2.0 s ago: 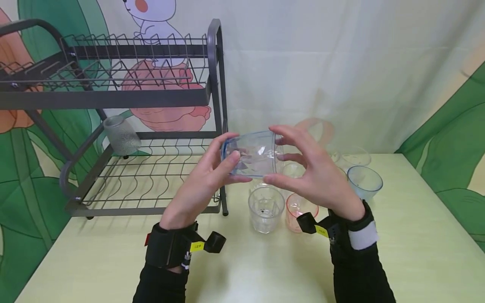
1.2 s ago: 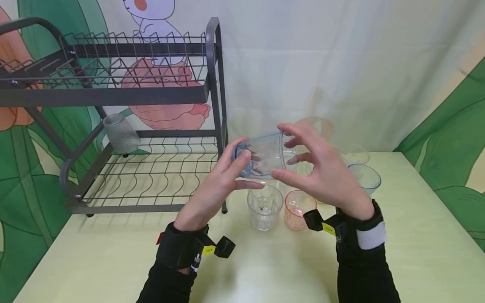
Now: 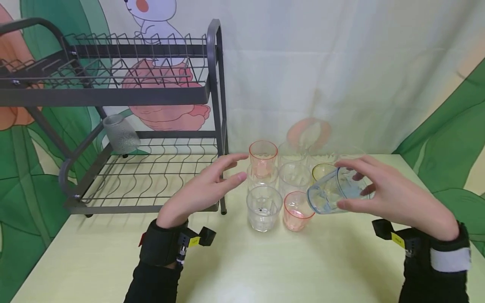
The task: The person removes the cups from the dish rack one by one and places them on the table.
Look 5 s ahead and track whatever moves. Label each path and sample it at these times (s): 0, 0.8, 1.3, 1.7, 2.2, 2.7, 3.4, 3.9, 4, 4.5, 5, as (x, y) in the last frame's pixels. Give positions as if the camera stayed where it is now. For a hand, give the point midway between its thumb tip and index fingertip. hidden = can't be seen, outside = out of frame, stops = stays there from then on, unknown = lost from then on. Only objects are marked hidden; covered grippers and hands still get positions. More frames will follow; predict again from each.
blue faceted transparent cup: (333, 191) (340, 199) (333, 206) (327, 208) (327, 210) (327, 210) (329, 216) stops
left hand: (242, 164) (209, 159) (211, 162) (210, 163) (211, 163) (208, 163) (187, 159) (157, 143) (151, 136) (135, 121) (135, 121)
right hand: (319, 181) (320, 187) (309, 194) (304, 198) (302, 198) (301, 193) (299, 179) (297, 176) (298, 175) (301, 177) (302, 178)

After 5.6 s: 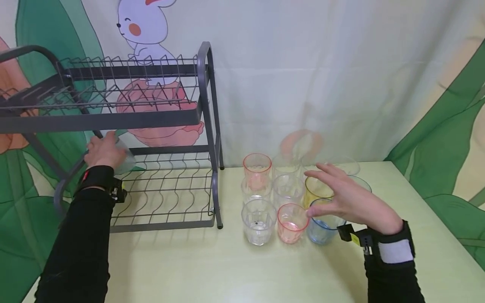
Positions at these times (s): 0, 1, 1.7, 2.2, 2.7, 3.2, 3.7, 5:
frosted textured cup: (118, 155) (154, 156) (171, 167) (211, 175) (246, 185) (254, 184) (259, 186) (378, 202)
left hand: (128, 140) (145, 146) (154, 163) (189, 167) (221, 169) (229, 169) (233, 172) (227, 173)
right hand: (294, 188) (291, 186) (284, 183) (266, 188) (257, 187) (261, 184) (266, 186) (356, 191)

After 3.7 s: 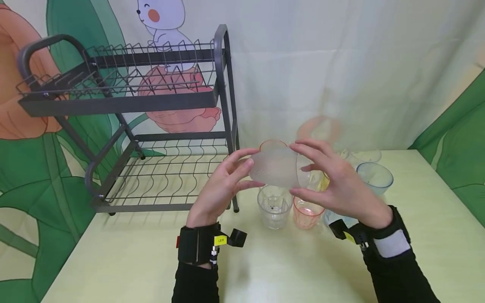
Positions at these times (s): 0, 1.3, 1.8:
frosted textured cup: (276, 167) (398, 187) hidden
right hand: (281, 169) (375, 177) unknown

